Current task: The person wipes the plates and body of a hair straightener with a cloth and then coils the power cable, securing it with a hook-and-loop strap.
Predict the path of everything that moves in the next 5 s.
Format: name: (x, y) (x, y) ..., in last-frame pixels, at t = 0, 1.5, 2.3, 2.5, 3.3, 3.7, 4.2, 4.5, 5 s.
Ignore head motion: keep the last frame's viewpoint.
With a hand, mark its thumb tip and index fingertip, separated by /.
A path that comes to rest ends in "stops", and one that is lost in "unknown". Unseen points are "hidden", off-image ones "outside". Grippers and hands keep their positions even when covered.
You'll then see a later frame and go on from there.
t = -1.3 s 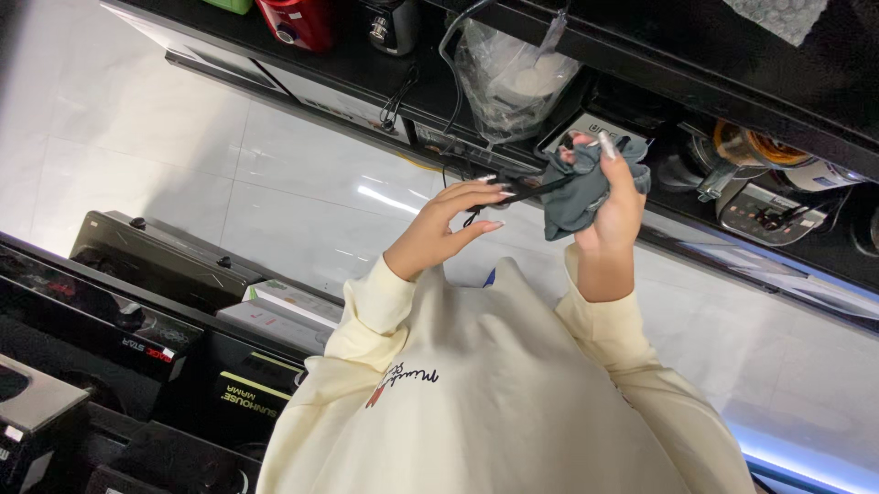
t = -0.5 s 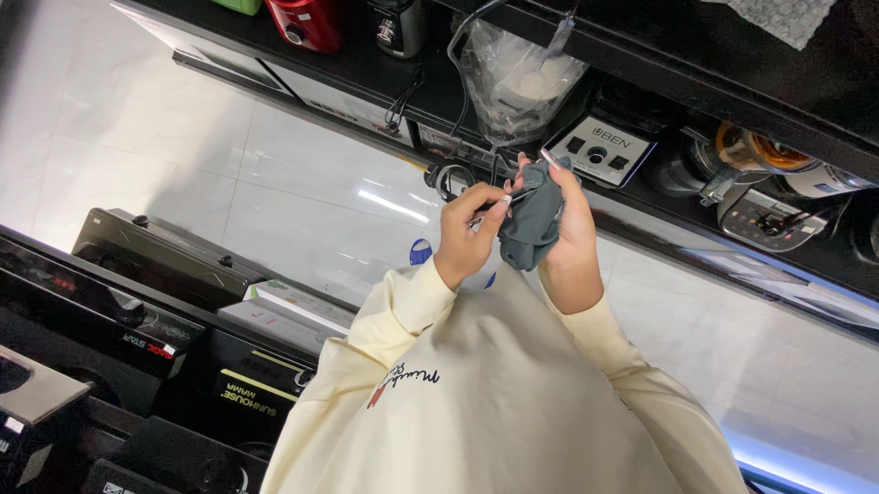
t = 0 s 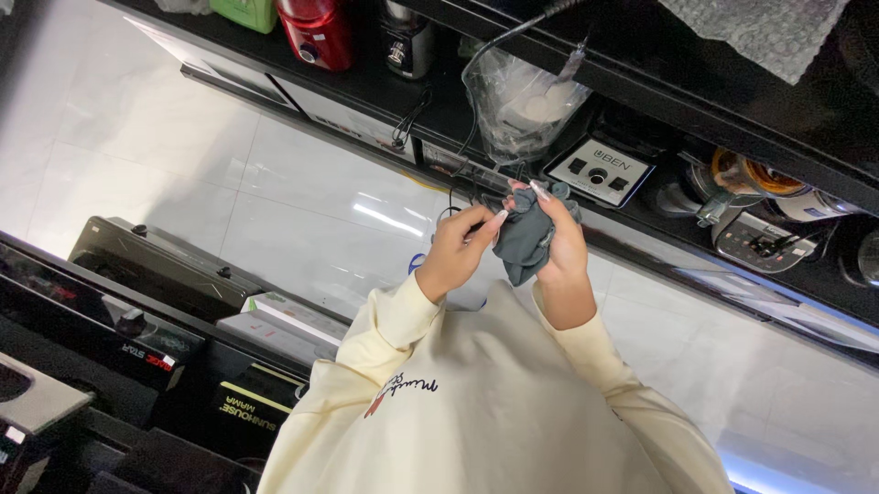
dark grey cloth: (526, 233) (509, 230) (609, 206) (745, 120) (753, 21) stops
black power cable with strap: (470, 209) (475, 181) (518, 223) (526, 198) (464, 152) (414, 168) (511, 219) (520, 224) (470, 200)
left hand: (499, 219)/(495, 231) (506, 189)/(486, 153) (560, 175)/(546, 204) (558, 143)/(543, 179) (460, 91)/(479, 141) (362, 113)/(406, 129) (518, 216)/(510, 179) (551, 256)/(558, 188) (504, 209)/(502, 186)
right hand: (545, 195)/(518, 185) (483, 232)/(490, 211) (617, 211)/(626, 149) (705, 144)/(787, 138) (561, 188)/(505, 195) (530, 216)/(531, 216) (515, 210)/(521, 179) (545, 174)/(558, 154) (563, 160)/(560, 149)

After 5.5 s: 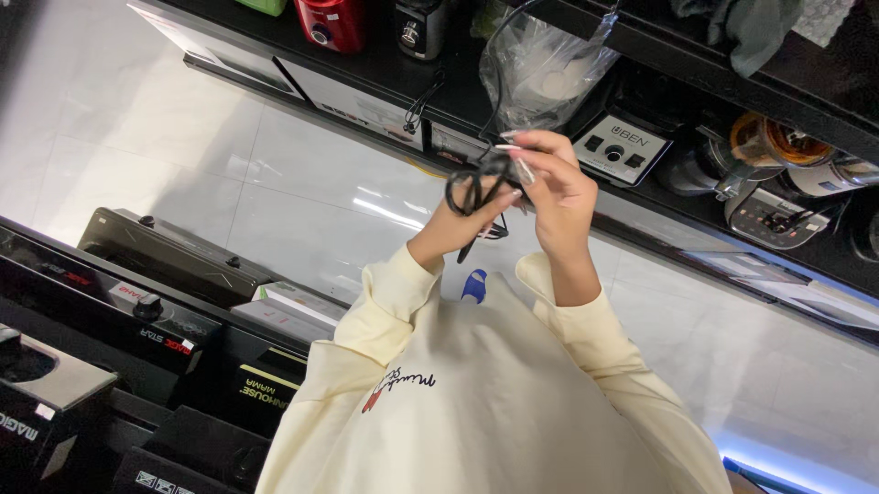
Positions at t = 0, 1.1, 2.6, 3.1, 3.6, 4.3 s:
black power cable with strap: (481, 192) (420, 161) (482, 175) (479, 191) (450, 164) (415, 138)
left hand: (518, 198)/(519, 202) (381, 110)/(405, 148) (499, 205)/(486, 175) (514, 209)/(511, 195) (484, 175)/(465, 197) (437, 125)/(441, 147)
right hand: (521, 170)/(516, 158) (498, 212)/(479, 190) (529, 169)/(537, 160) (510, 178)/(513, 156) (479, 226)/(478, 193) (487, 232)/(477, 194)

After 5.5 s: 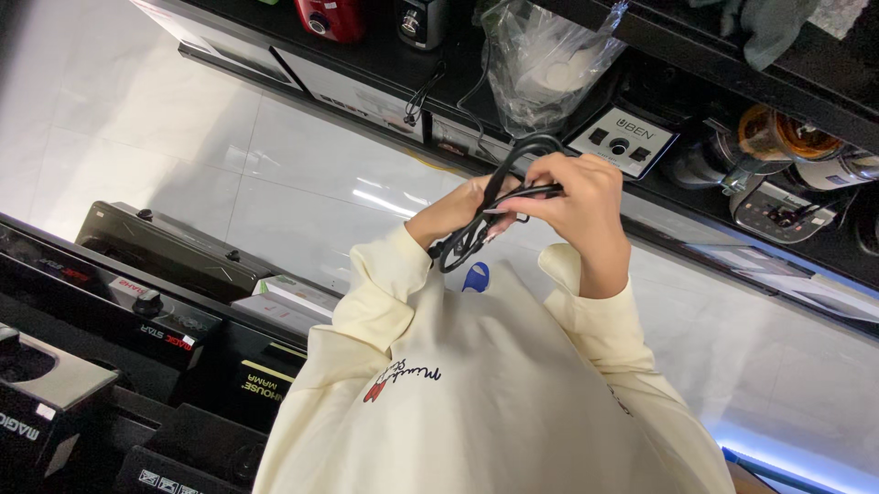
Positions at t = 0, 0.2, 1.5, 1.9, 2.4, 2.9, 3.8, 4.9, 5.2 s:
black power cable with strap: (494, 203) (497, 198) (438, 146) (415, 143) (408, 148) (481, 173) (485, 187) (492, 183) (491, 175)
left hand: (485, 189)/(518, 203) (520, 231)/(525, 209) (464, 134)/(458, 128) (426, 117)/(440, 129) (407, 113)/(429, 132) (499, 147)/(516, 162) (506, 213)/(514, 186) (492, 152)/(500, 140) (495, 153)/(510, 150)
right hand: (501, 207)/(530, 179) (508, 189)/(551, 152) (496, 188)/(499, 186) (509, 203)/(503, 176) (513, 187)/(506, 174) (499, 188)/(496, 179) (538, 147)/(527, 154) (515, 160)/(557, 109) (513, 162)/(535, 113)

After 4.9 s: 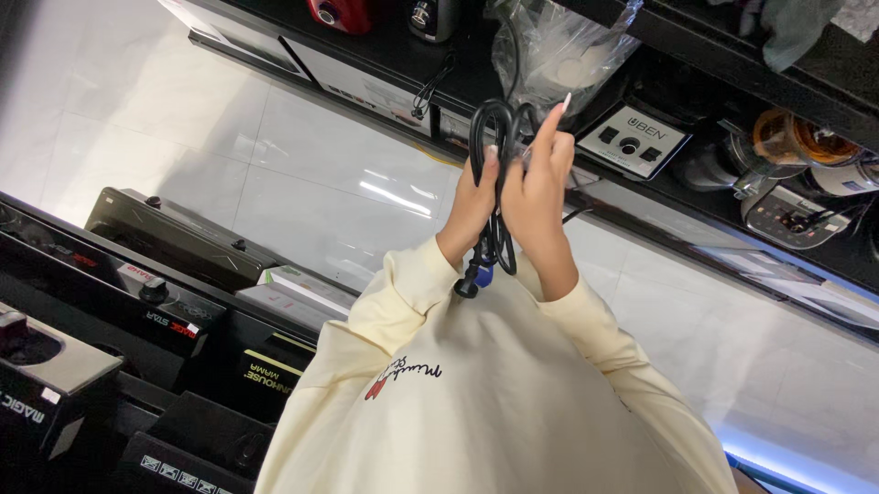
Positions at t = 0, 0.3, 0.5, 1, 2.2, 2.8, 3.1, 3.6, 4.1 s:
black power cable with strap: (494, 178) (494, 171) (477, 163) (482, 164) (413, 146) (423, 152) (501, 195) (481, 187) (508, 187)
left hand: (495, 147)/(504, 136) (499, 148)/(514, 146) (472, 130)/(498, 145) (504, 144)/(507, 157) (432, 106)/(428, 127) (445, 110)/(444, 122) (517, 193)/(532, 150) (500, 201)/(524, 162) (535, 220)/(538, 169)
right hand: (518, 156)/(562, 104) (517, 158)/(540, 108) (518, 169)/(523, 134) (498, 180)/(501, 171) (542, 225)/(538, 201) (563, 193)/(562, 174) (508, 186)/(523, 153) (551, 186)/(557, 155) (579, 134)/(562, 159)

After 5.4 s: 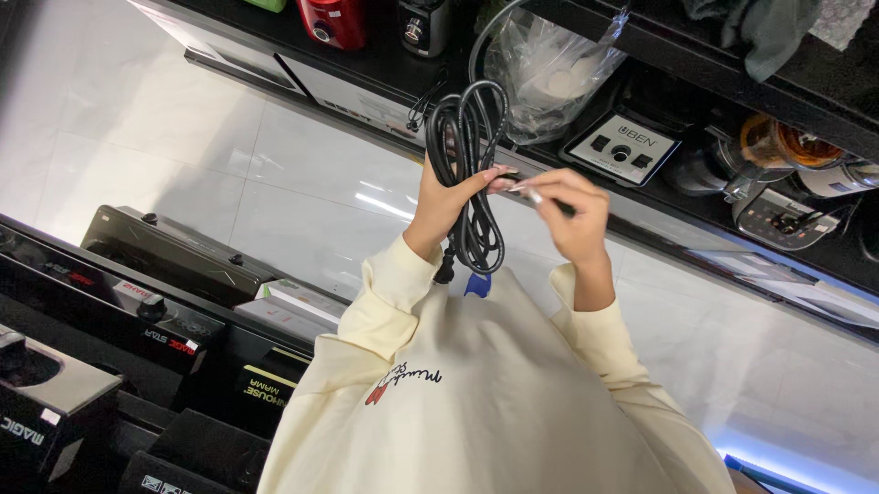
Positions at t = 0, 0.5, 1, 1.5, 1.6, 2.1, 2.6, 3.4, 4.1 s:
black power cable with strap: (470, 172) (492, 199) (515, 155) (544, 131) (558, 133) (567, 120) (614, 142) (621, 145) (611, 148)
left hand: (487, 171)/(479, 151) (489, 204)/(511, 187) (540, 168)/(560, 161) (558, 150)/(584, 133) (554, 133)/(601, 112) (596, 167)/(577, 139) (619, 214)/(614, 177) (577, 128)/(569, 121) (551, 140)/(555, 168)
right hand: (535, 195)/(527, 187) (665, 205)/(561, 133) (588, 215)/(570, 225) (523, 214)/(548, 182) (533, 202)/(552, 180) (529, 202)/(556, 162) (545, 212)/(557, 180) (554, 218)/(567, 200) (542, 218)/(557, 200)

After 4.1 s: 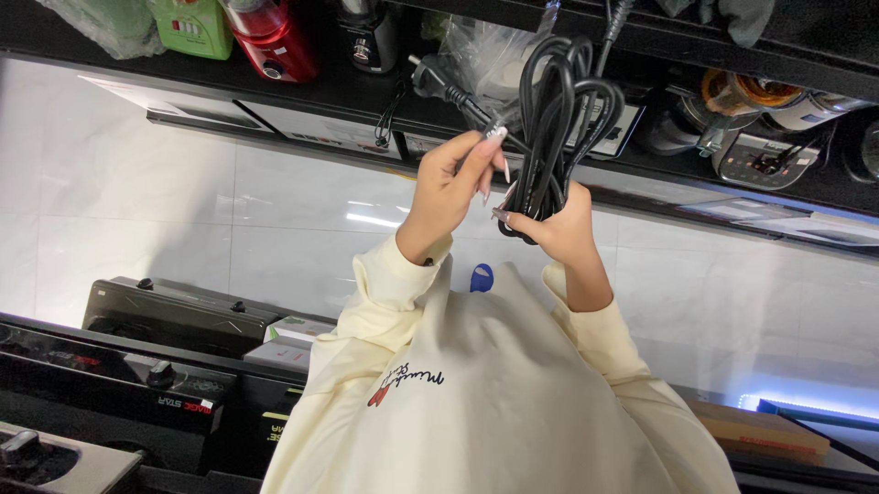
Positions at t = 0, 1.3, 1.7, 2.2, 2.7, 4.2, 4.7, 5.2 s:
black power cable with strap: (554, 137) (544, 140) (538, 141) (516, 137) (498, 134) (507, 133) (511, 127) (539, 112)
left hand: (492, 141)/(502, 167) (468, 157)/(476, 125) (488, 172)/(454, 150) (470, 166)/(458, 153) (528, 231)/(517, 224) (440, 157)/(438, 153) (487, 224)/(485, 223) (512, 231)/(504, 237)
right hand: (504, 217)/(514, 196) (499, 223)/(507, 194) (496, 222)/(501, 192) (483, 221)/(492, 194) (493, 206)/(504, 187) (476, 212)/(486, 161) (479, 202)/(491, 161) (499, 192)/(511, 149)

